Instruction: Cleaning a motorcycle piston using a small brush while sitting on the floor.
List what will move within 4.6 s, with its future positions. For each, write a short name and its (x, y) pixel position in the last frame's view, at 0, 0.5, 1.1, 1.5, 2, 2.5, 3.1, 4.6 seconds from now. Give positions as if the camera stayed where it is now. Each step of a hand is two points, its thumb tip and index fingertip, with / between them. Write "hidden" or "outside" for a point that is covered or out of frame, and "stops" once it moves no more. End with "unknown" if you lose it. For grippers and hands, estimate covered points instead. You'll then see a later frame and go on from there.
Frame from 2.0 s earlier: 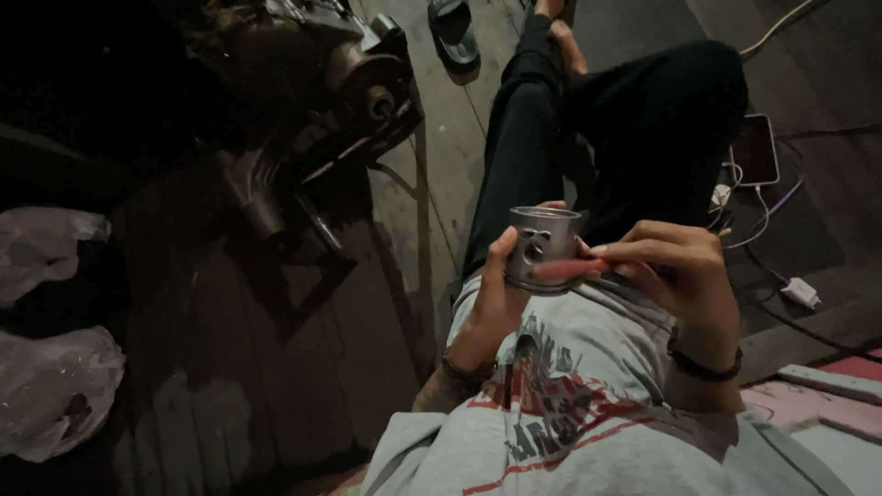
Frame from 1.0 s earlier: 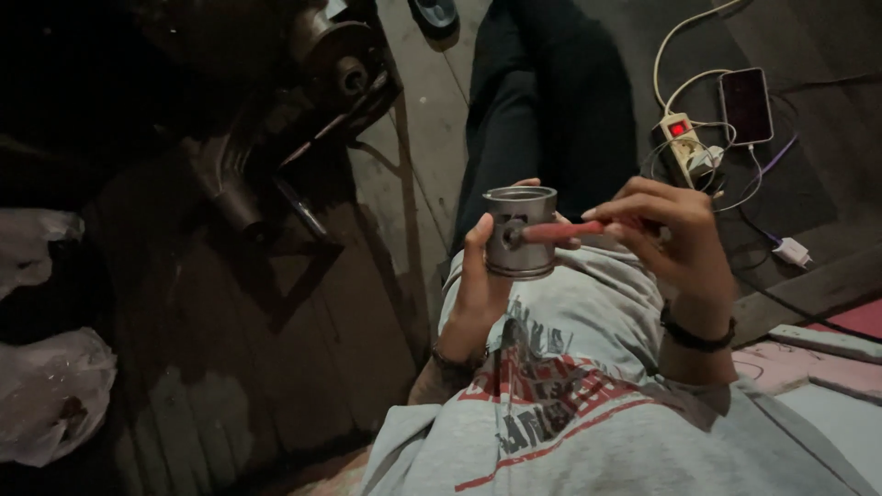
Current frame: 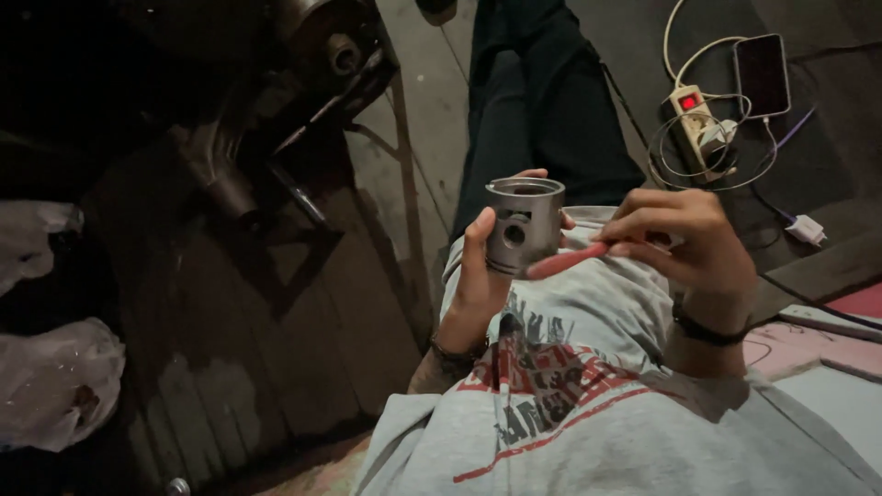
silver metal piston: (524, 227) (517, 216) (525, 217) (517, 215) (490, 190) (498, 203) (500, 216) (493, 244)
small red-handled brush: (579, 256) (600, 231) (583, 255) (586, 243) (608, 209) (546, 263) (544, 258) (602, 210)
left hand: (488, 210)/(540, 173) (504, 220)/(510, 159) (507, 221)/(513, 162) (483, 213)/(511, 160) (446, 219)/(482, 159) (521, 244)/(450, 169) (528, 263)/(460, 184) (429, 219)/(496, 204)
right hand: (616, 249)/(608, 238) (625, 227)/(619, 214) (605, 246)/(600, 224) (599, 241)/(597, 213) (615, 215)/(604, 213) (544, 286)/(529, 283) (532, 283)/(528, 284) (600, 228)/(586, 240)

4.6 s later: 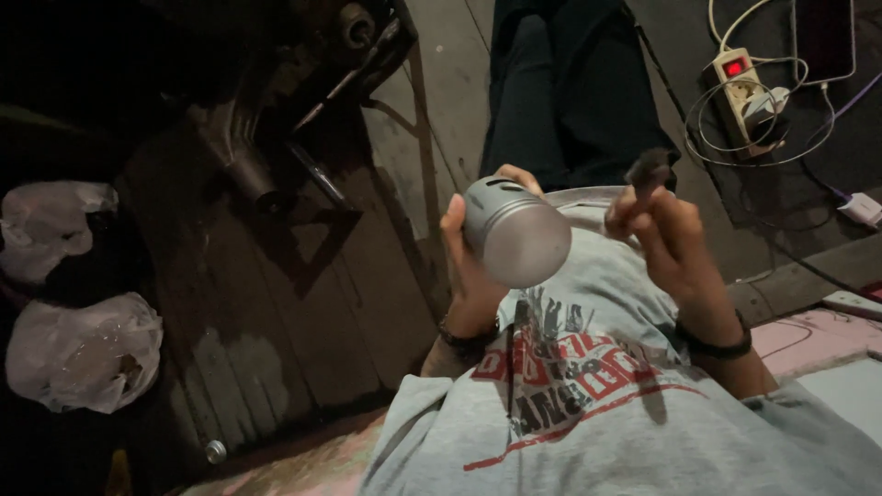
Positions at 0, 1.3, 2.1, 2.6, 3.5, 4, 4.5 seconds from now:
small red-handled brush: (637, 197) (593, 262) (602, 236) (589, 239) (579, 285) (577, 279) (577, 274)
left hand: (448, 204)/(520, 190) (468, 245)/(507, 192) (467, 260)/(497, 203) (440, 237)/(499, 198) (451, 239)/(506, 200) (448, 236)/(502, 200) (467, 248)/(498, 194)
right hand: (633, 217)/(616, 229) (630, 249)/(617, 285) (626, 245)/(603, 266) (621, 250)/(590, 272) (609, 268)/(583, 283) (603, 259)/(594, 279) (613, 259)/(586, 286)

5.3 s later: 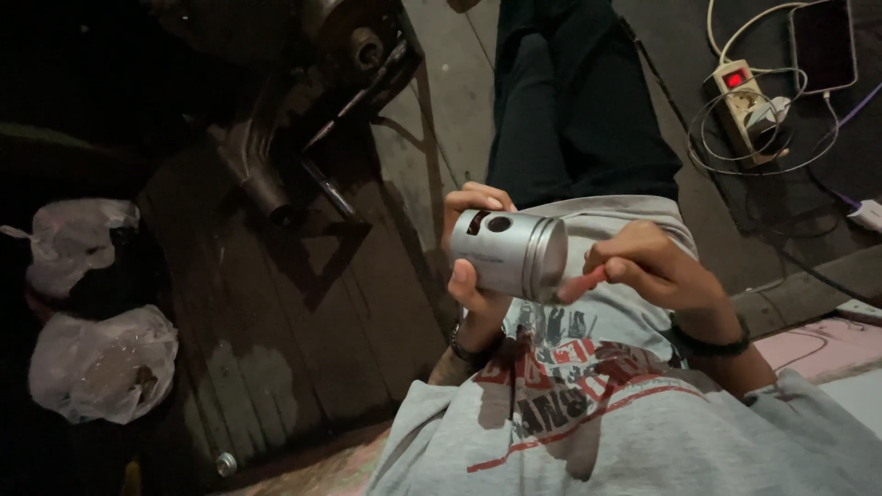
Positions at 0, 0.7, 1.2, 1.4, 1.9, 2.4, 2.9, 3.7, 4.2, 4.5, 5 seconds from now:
silver metal piston: (509, 255) (507, 255) (510, 256) (512, 258) (515, 257) (516, 262) (527, 259) (542, 255) (548, 260) stops
small red-handled brush: (588, 281) (595, 247) (597, 266) (603, 244) (604, 245) (598, 245) (616, 244) (618, 263) (638, 249) (640, 244) (611, 280)
left hand: (460, 265)/(498, 212) (461, 264)/(499, 215) (467, 266)/(502, 214) (471, 269)/(504, 217) (473, 270)/(508, 216) (471, 268)/(512, 218) (488, 270)/(524, 219) (501, 261)/(537, 210) (516, 262)/(545, 213) stops
right hand: (615, 260)/(589, 281) (625, 240)/(601, 271) (618, 252)/(597, 283) (619, 249)/(601, 270) (620, 241)/(603, 250) (605, 228)/(589, 249) (623, 229)/(609, 231) (626, 244)/(621, 236) (637, 238)/(639, 226) (641, 246)/(640, 228) (617, 275)/(625, 246)

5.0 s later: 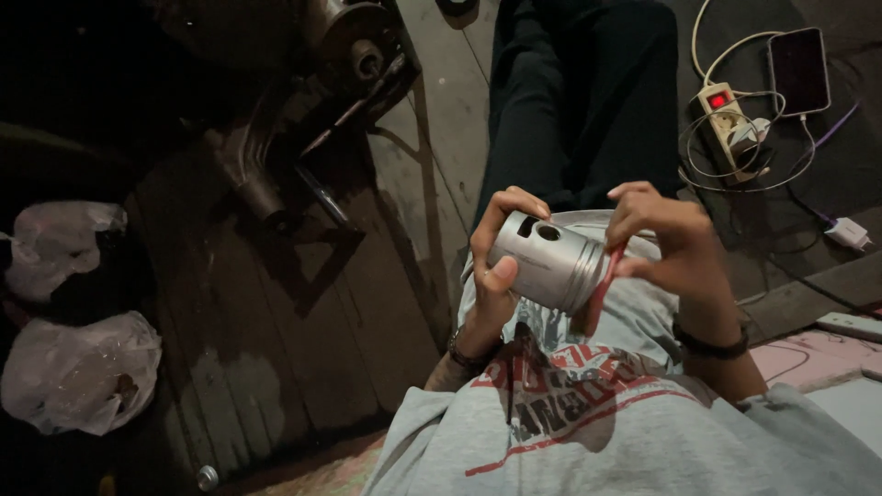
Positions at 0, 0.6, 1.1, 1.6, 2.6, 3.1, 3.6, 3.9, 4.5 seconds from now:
silver metal piston: (546, 262) (534, 258) (537, 258) (536, 258) (535, 257) (532, 254) (564, 270) (557, 273) (561, 280)
small red-handled brush: (604, 284) (612, 277) (609, 290) (622, 262) (611, 270) (603, 284) (640, 270) (637, 258) (633, 254)
left hand: (514, 262)/(540, 216) (502, 261)/(531, 217) (503, 260)/(531, 217) (504, 259)/(531, 216) (498, 256)/(531, 213) (496, 256)/(526, 213) (540, 277)/(558, 223) (536, 281)/(554, 228) (538, 281)/(569, 233)
right hand: (609, 279)/(617, 251) (624, 266)/(619, 275) (629, 277)/(622, 290) (631, 261)/(622, 267) (623, 265)/(610, 270) (620, 274)/(610, 274) (642, 217)/(670, 224) (644, 202)/(667, 212) (628, 195)/(650, 219)

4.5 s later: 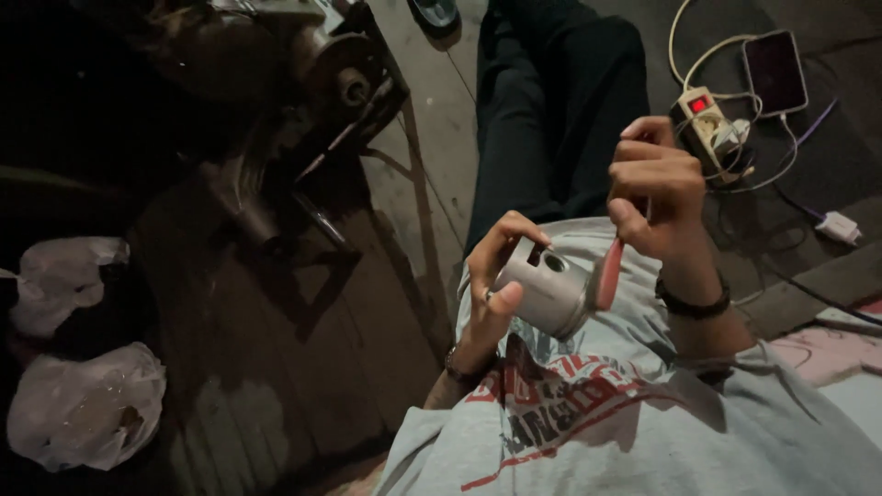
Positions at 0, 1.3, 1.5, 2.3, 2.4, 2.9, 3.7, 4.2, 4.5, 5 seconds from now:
silver metal piston: (544, 288) (527, 234) (527, 236) (526, 228) (512, 224) (532, 245) (533, 249) (534, 248) (534, 251) (532, 241)
small red-handled brush: (613, 259) (591, 225) (592, 226) (582, 247) (577, 256) (607, 229) (593, 266) (590, 267) (587, 275) (599, 229)
left hand: (521, 290)/(550, 242) (497, 257)/(523, 175) (497, 255)/(523, 172) (554, 283)/(505, 171) (535, 281)/(497, 171) (496, 297)/(544, 201) (493, 300)/(547, 203) (494, 304)/(539, 204) (493, 303)/(540, 206) (516, 284)/(515, 190)
right hand: (602, 203)/(627, 224) (612, 231)/(586, 232) (613, 234)/(592, 233) (598, 257)/(605, 255) (599, 264)/(605, 262) (624, 254)/(622, 234) (618, 274)/(611, 260) (607, 275)/(601, 263) (608, 282)/(590, 276) (609, 254)/(601, 248)

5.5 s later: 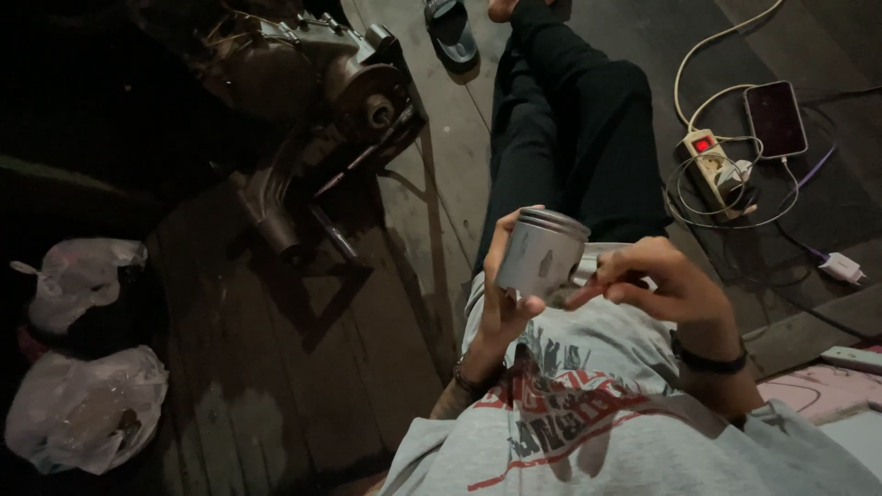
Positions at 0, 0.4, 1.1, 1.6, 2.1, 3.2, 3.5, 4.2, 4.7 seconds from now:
silver metal piston: (543, 256) (543, 257) (543, 258) (541, 255) (511, 255) (540, 262) (538, 262) (542, 270) (542, 270)
small red-handled brush: (591, 291) (601, 258) (607, 250) (602, 257) (580, 275) (591, 291) (591, 291) (591, 299) (606, 269)
left hand: (544, 311)/(534, 213) (556, 313)/(535, 210) (559, 317)/(533, 207) (558, 313)/(532, 205) (520, 315)/(498, 204) (550, 329)/(529, 206) (547, 334)/(530, 207) (545, 339)/(536, 211) (554, 337)/(536, 217)
right hand: (608, 296)/(605, 291) (616, 280)/(610, 275) (623, 272)/(616, 266) (613, 277)/(604, 271) (603, 274)/(590, 276) (612, 288)/(607, 285) (611, 287)/(604, 284) (612, 297)/(609, 298) (621, 278)/(616, 274)

